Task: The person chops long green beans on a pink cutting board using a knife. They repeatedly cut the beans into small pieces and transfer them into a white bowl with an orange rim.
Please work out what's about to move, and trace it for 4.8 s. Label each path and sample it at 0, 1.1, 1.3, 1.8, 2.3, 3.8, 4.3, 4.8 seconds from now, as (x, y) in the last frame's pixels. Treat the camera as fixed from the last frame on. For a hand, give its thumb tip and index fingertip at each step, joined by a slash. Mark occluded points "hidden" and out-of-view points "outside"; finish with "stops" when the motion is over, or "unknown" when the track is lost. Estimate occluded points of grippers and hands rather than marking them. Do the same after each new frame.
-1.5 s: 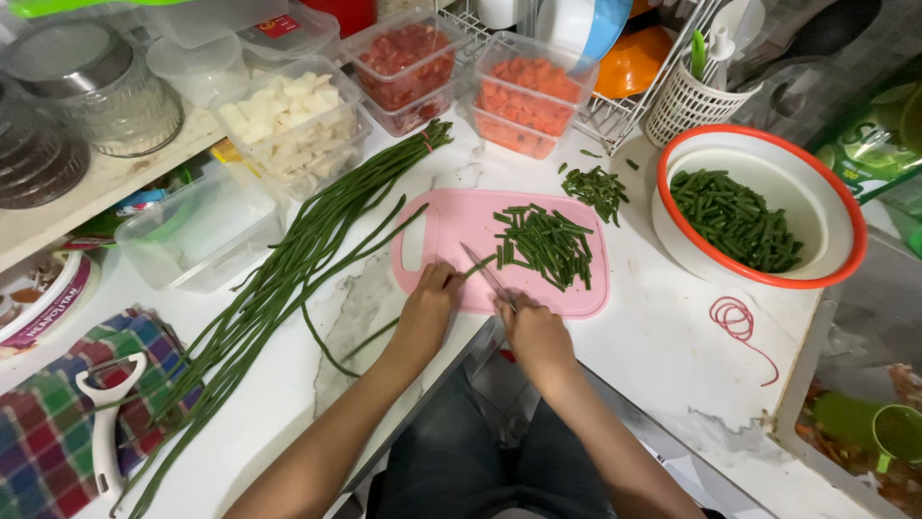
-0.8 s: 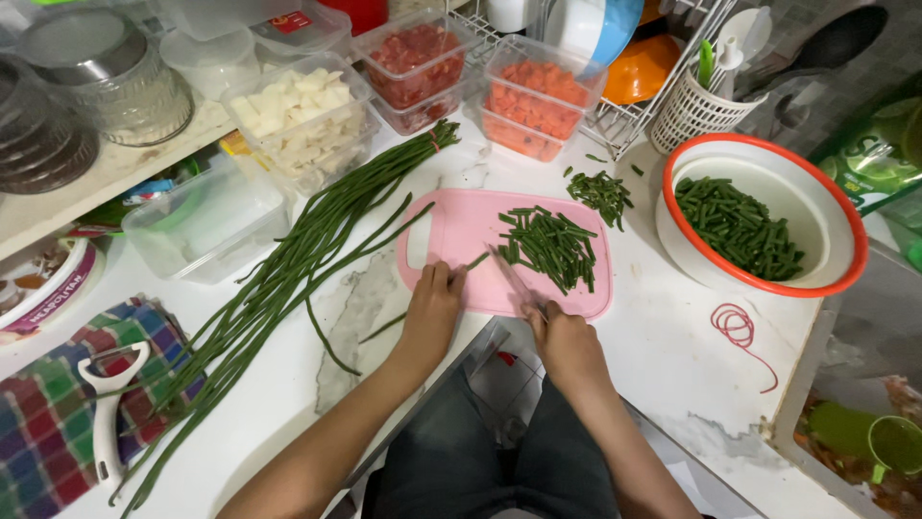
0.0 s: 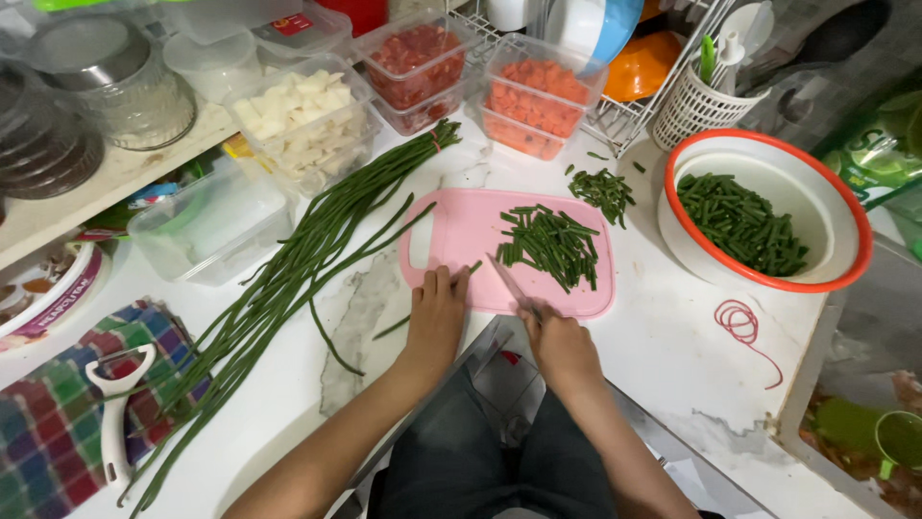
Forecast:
kitchen knife: (513, 287) (515, 279) (506, 281) (496, 281) (498, 282) (513, 278) (491, 283) (513, 281)
long green bean: (428, 301) (440, 293) (444, 293) (448, 289) (448, 289) (456, 284) (466, 279) (464, 280)
left hand: (452, 291)/(461, 271) (458, 284)/(462, 283) stops
right hand: (521, 311)/(532, 316) (523, 300)/(537, 304) (516, 309)/(533, 319) (496, 301)/(513, 311) (501, 303)/(515, 304) (525, 306)/(539, 308) (492, 304)/(508, 309) (525, 307)/(543, 320)

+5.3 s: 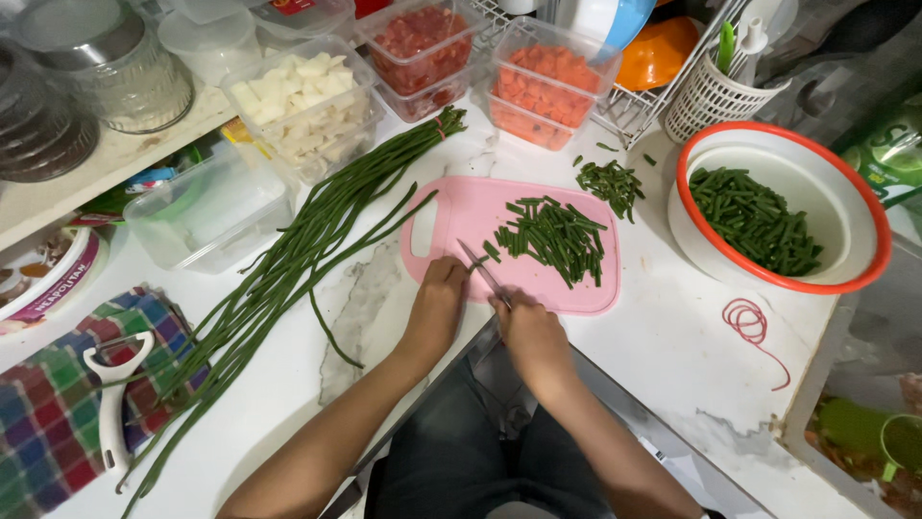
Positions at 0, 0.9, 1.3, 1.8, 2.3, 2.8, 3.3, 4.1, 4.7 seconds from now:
kitchen knife: (488, 278) (493, 285) (483, 276) (531, 275) (650, 233) (660, 228) (620, 252) (511, 286) (549, 272)
long green bean: (300, 293) (300, 293) (300, 293) (300, 293) (300, 293) (300, 293) (289, 298) (287, 328) (335, 319)
left hand: (461, 283)/(467, 280) (459, 283)/(455, 254) (458, 280)/(456, 255) (471, 278)/(471, 252) (588, 172)/(593, 156) (558, 161)/(564, 153) (374, 222)/(385, 210) (369, 187)/(381, 166) (453, 272)/(455, 243)
right hand: (488, 300)/(503, 308) (499, 308)/(517, 317) (483, 294)/(500, 306) (540, 296)/(552, 300) (656, 265)/(652, 277) (660, 262)/(655, 278) (626, 281)/(640, 300) (512, 300)/(521, 311) (556, 290)/(563, 302)

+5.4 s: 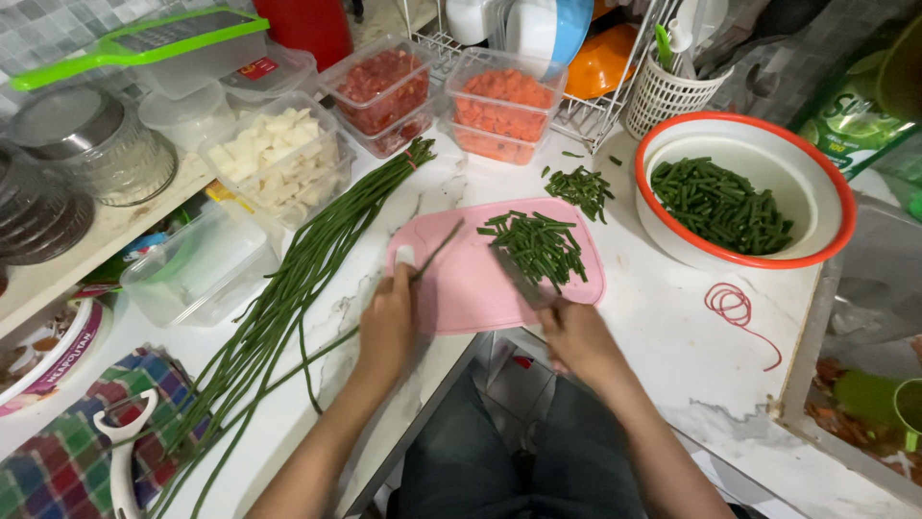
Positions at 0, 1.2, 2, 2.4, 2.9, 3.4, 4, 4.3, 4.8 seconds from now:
kitchen knife: (524, 284) (538, 285) (516, 284) (511, 287) (487, 240) (571, 169) (500, 289) (493, 290) (510, 285)
long green bean: (308, 360) (312, 373) (316, 368) (317, 367) (313, 365) (324, 372) (314, 375) (318, 367) (328, 394)
left hand: (408, 308)/(414, 284) (427, 293)/(431, 290) (437, 295)/(446, 292) (440, 297)/(448, 294) (435, 301)/(438, 298) (433, 299)/(444, 294) (440, 295)/(446, 291) (440, 296)/(449, 291) (442, 284)/(451, 273)
right hand: (545, 309)/(541, 323) (558, 308)/(569, 306) (535, 313)/(545, 308) (523, 310)/(539, 312) (505, 272)/(511, 266) (581, 193)/(589, 185) (521, 320)/(535, 315) (502, 314)/(519, 316) (522, 311)/(534, 312)

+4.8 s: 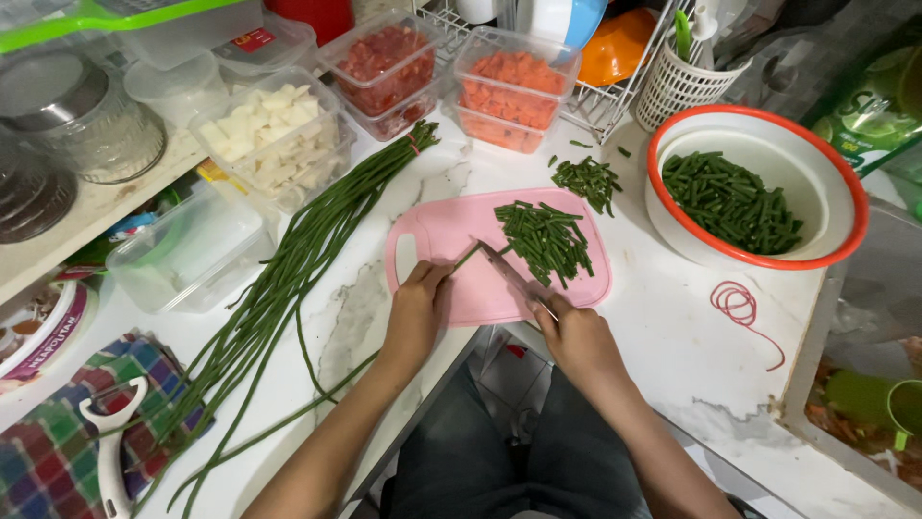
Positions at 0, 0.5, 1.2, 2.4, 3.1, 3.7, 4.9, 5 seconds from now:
kitchen knife: (517, 280) (490, 281) (503, 278) (500, 277) (499, 275) (489, 279) stops
long green bean: (331, 392) (336, 385) (351, 372) (370, 361) (364, 374) (390, 358) (398, 342) (399, 351)
left hand: (447, 278)/(457, 266) (455, 281)/(461, 274) (443, 292)/(459, 275) (446, 289)/(454, 278) (438, 307)/(455, 276) (452, 291)/(458, 278) (445, 292)/(453, 270) (443, 298)/(456, 274)
right hand: (529, 307)/(541, 308) (495, 306)/(513, 308) (519, 306)/(533, 302) (507, 299)/(522, 299) (506, 296)/(522, 293) (493, 301)/(512, 302) (487, 303)/(505, 303) (497, 300)/(514, 298)

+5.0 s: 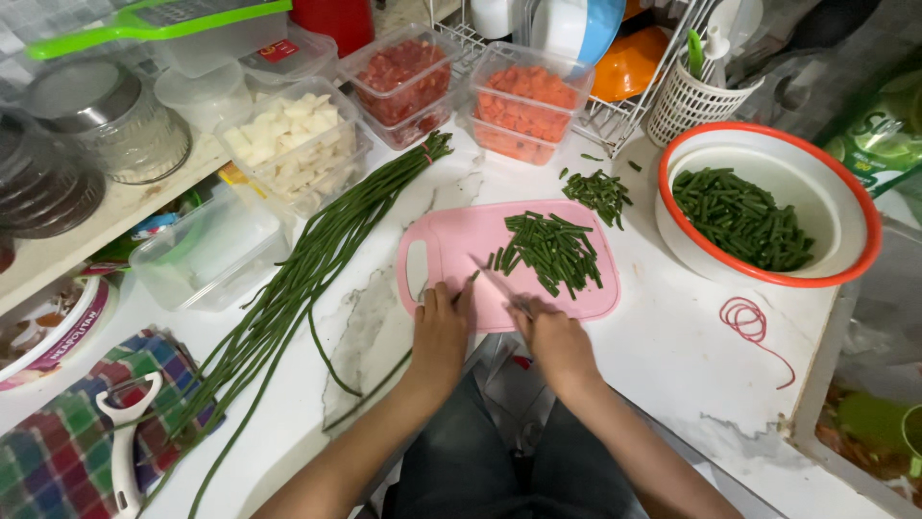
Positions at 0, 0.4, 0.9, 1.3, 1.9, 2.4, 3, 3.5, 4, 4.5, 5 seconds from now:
long green bean: (408, 356) (435, 319) (412, 345) (439, 310) (429, 324) (438, 313) (432, 316) (452, 307) (444, 311) (467, 296) (461, 299)
left hand: (452, 305)/(466, 281) (451, 302)/(462, 289) (451, 308)/(457, 288) (442, 314)/(458, 287) (453, 304)/(464, 287) (449, 309)/(463, 287) (454, 303)/(463, 284) (461, 305)/(470, 299) (461, 307)/(463, 301) (463, 307)/(473, 297) (459, 312)/(470, 296)
right hand: (506, 308)/(523, 307) (514, 308)/(529, 308) (501, 309)/(519, 309) (525, 309)/(538, 311) (498, 309)/(517, 311) (518, 308)/(534, 307) (512, 309)/(521, 306) (509, 314)/(528, 318) (519, 313)/(531, 309) (508, 318)/(525, 321) (520, 312)/(537, 314)

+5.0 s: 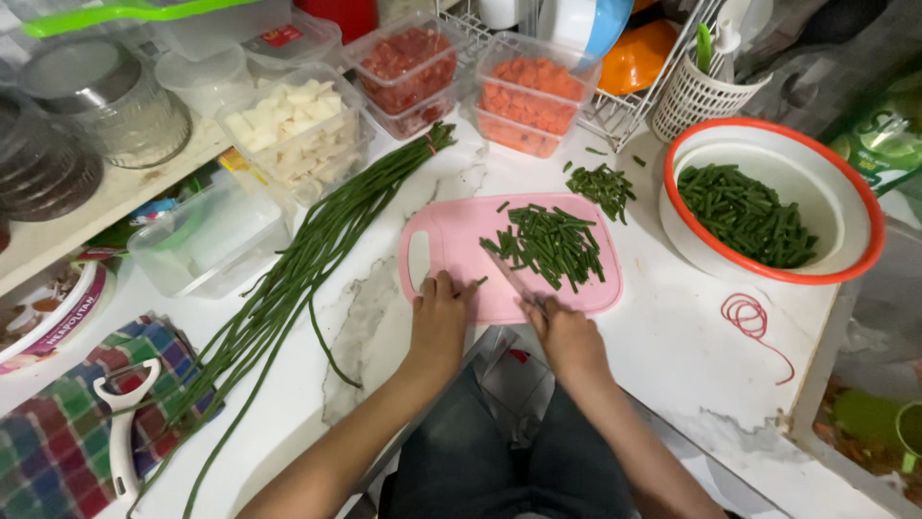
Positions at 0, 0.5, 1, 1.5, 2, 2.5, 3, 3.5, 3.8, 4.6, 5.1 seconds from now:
kitchen knife: (514, 281) (505, 291) (516, 280) (500, 287) (505, 280) (496, 285) (507, 281) (611, 235) (675, 222) (626, 229) (534, 308)
long green bean: (464, 291) (479, 282) (472, 285) (484, 279) (482, 280) (475, 281) (478, 284) (490, 267) hidden hidden hidden
left hand: (462, 304)/(473, 288) (465, 303)/(475, 288) (461, 305)/(474, 284) (467, 296)/(479, 287) (470, 301)/(480, 282) (465, 290)/(471, 285) (473, 290)/(476, 286) (486, 271)/(488, 275) (600, 184)/(590, 182) (395, 211)/(387, 199) (360, 213)/(365, 204)
right hand: (523, 305)/(540, 308) (510, 312)/(531, 311) (528, 306)/(543, 304) (508, 312)/(525, 317) (517, 305)/(533, 311) (503, 310)/(521, 317) (519, 303)/(530, 310) (625, 265)/(633, 285) (677, 256)/(669, 280) (637, 268)/(642, 281) (545, 325)/(556, 311)

